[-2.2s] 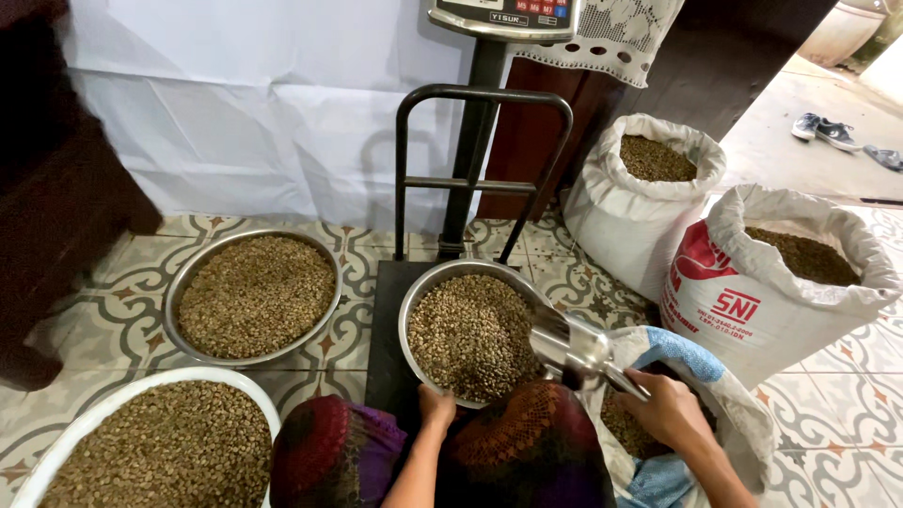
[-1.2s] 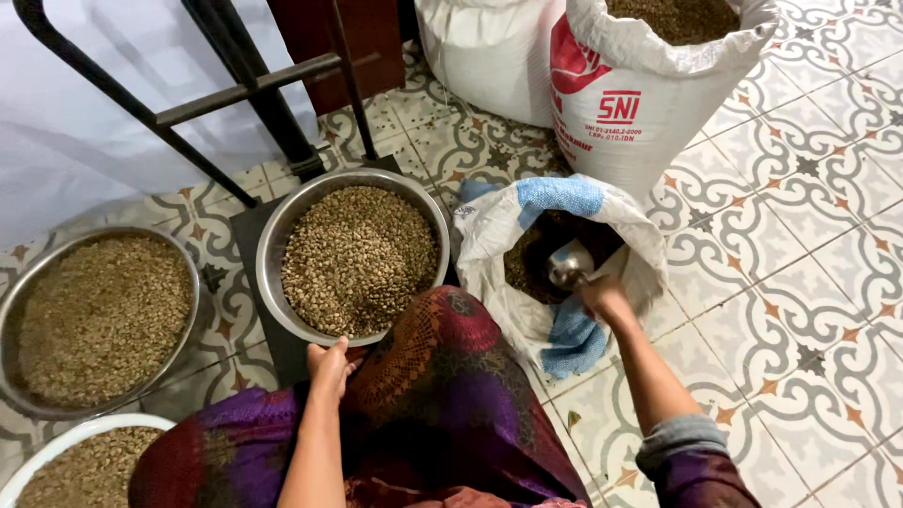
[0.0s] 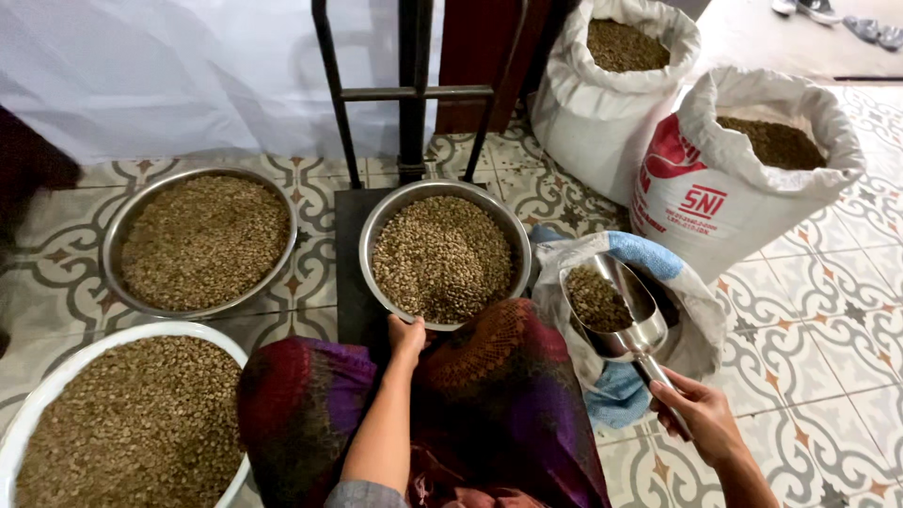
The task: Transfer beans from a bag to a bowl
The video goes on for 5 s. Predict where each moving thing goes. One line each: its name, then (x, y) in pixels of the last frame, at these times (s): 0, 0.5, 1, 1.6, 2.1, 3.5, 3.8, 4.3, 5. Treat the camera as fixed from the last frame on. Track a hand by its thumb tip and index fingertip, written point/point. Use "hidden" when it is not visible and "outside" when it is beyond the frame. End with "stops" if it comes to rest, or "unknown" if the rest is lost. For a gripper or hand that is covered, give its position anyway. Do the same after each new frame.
metal scoop: (621, 319) (506, 256) (492, 261) (644, 333) (636, 347) (627, 311) (532, 257) (472, 255) (520, 240)
right hand: (654, 383)/(651, 363) (534, 291)/(536, 290) (530, 289)/(530, 275) (704, 378)/(705, 358) (650, 363)/(657, 377) (667, 376)/(664, 357) (574, 302)/(585, 284) (522, 284)/(522, 257) (556, 281)/(560, 256)

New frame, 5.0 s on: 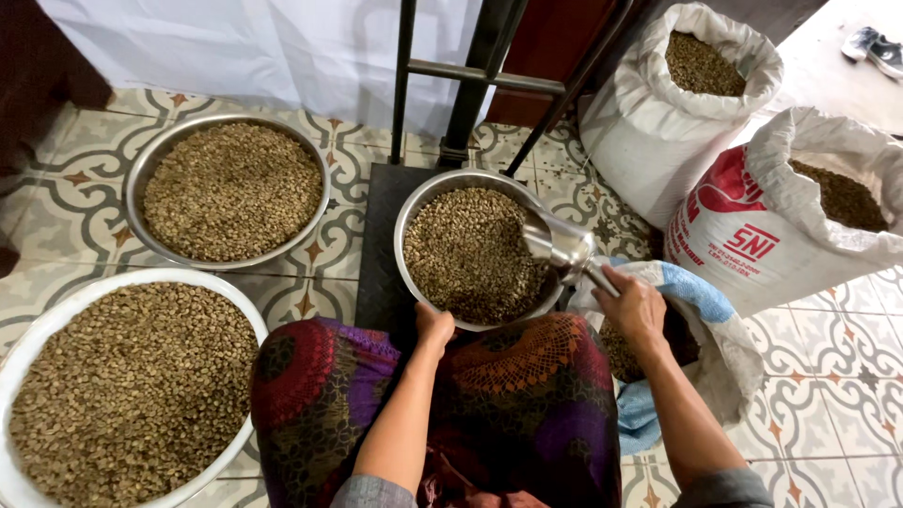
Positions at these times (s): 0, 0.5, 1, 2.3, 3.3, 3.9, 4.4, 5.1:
metal scoop: (563, 247) (516, 225) (470, 256) (534, 274) (684, 389) (656, 366) (640, 366) (669, 374)
right hand: (594, 296)/(601, 271) (544, 262)/(542, 242) (517, 282)/(506, 261) (590, 280)/(564, 271) (701, 409)/(711, 409) (663, 387)/(657, 402) (639, 394)/(641, 396) (679, 457)/(681, 435)

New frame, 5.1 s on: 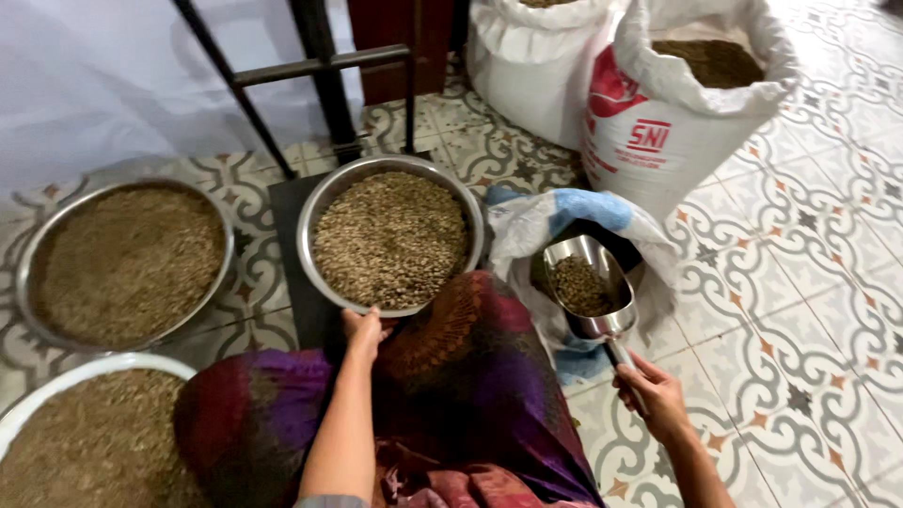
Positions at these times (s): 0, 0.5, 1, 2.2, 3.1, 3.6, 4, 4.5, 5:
metal scoop: (594, 296) (460, 224) (411, 225) (602, 300) (594, 292) (568, 278) (459, 230) (460, 226) (617, 296)
left hand: (377, 309)/(365, 306) (375, 307)/(357, 309) (374, 311)/(359, 311) (370, 311)/(346, 316) (375, 310)/(348, 314) (380, 310)/(369, 309) stops
right hand: (620, 370)/(621, 348) (507, 267)/(513, 247) (436, 255)/(444, 231) (615, 317)/(623, 322) (605, 346)/(611, 339) (612, 345)/(607, 321) (505, 262)/(512, 245) (494, 260)/(502, 234) (662, 327)/(667, 303)

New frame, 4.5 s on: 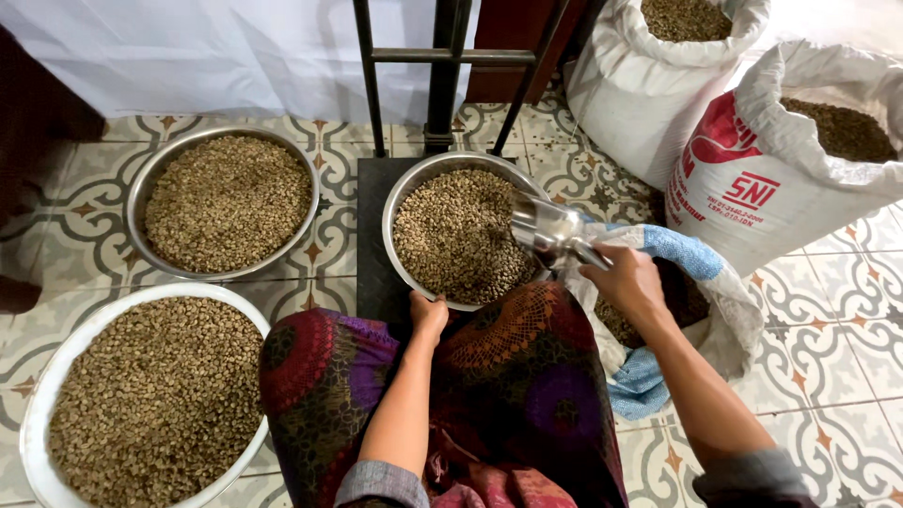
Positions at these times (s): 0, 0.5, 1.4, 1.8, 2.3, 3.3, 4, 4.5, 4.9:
metal scoop: (549, 230) (693, 337) (644, 317) (667, 335) (630, 291) (549, 224) (687, 348) (630, 326) (624, 313)
left hand: (439, 293)/(423, 291) (438, 297)/(428, 293) (433, 294)/(405, 294) (440, 292)/(414, 292) (441, 292)/(427, 294) (441, 292)/(422, 290) (440, 294)/(425, 294) (435, 294)/(409, 294) (431, 295)/(403, 294)
right hand: (576, 271)/(588, 248) (738, 381)/(748, 357) (643, 342)/(642, 352) (672, 399)/(674, 391) (675, 357)/(672, 339) (582, 267)/(590, 247) (719, 380)/(731, 369) (646, 352)/(641, 355) (626, 339)/(623, 349)

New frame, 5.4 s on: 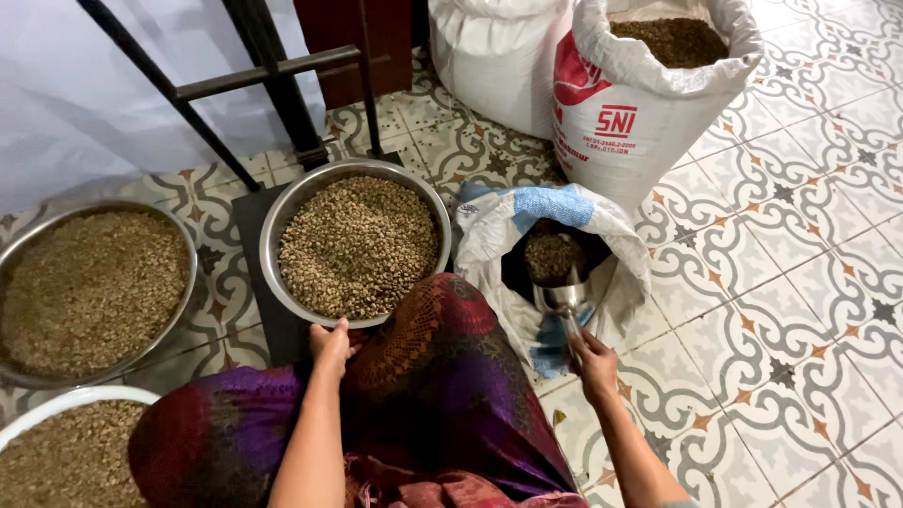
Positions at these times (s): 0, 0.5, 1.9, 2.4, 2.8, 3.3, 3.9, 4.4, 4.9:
metal scoop: (557, 279) (541, 288) (499, 251) (589, 297) (543, 288) (537, 283) (566, 297) (536, 280) (422, 219)
left hand: (344, 316)/(321, 322) (351, 313)/(344, 316) (353, 317)/(340, 321) (345, 319)/(329, 326) (341, 319)/(319, 327) (342, 319)/(318, 326) (348, 318)/(332, 324) (353, 316)/(345, 320) (354, 316)/(340, 318)
right hand: (570, 333)/(579, 330) (583, 357)/(581, 335) (552, 290)/(558, 258) (600, 312)/(610, 300) (560, 303)/(561, 311) (548, 310)/(548, 316) (585, 359)/(586, 348) (582, 348)/(579, 326) (468, 256)/(473, 238)

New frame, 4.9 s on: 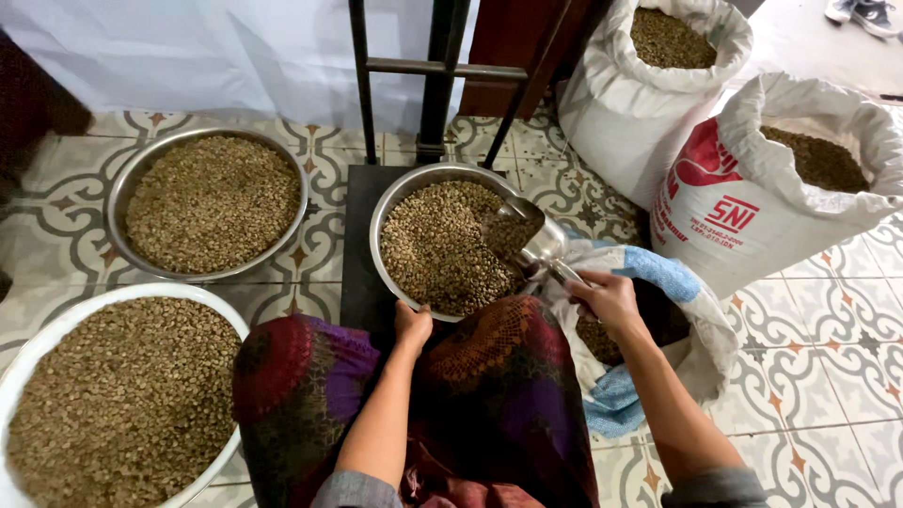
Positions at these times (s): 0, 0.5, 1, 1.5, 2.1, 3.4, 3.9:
metal scoop: (535, 238) (529, 230) (613, 294) (660, 369) (603, 345) (635, 356) (541, 261)
left hand: (424, 304)/(408, 301) (425, 305)/(403, 302) (421, 308)/(405, 306) (419, 307)/(398, 307) (416, 308)/(390, 307) (423, 309)/(412, 309) (424, 309)/(406, 306)
right hand: (568, 287)/(576, 272) (548, 269)/(559, 249) (664, 360)/(672, 341) (667, 402)/(680, 392) (616, 371)/(610, 380) (668, 442)/(665, 418) (588, 311)/(595, 292)

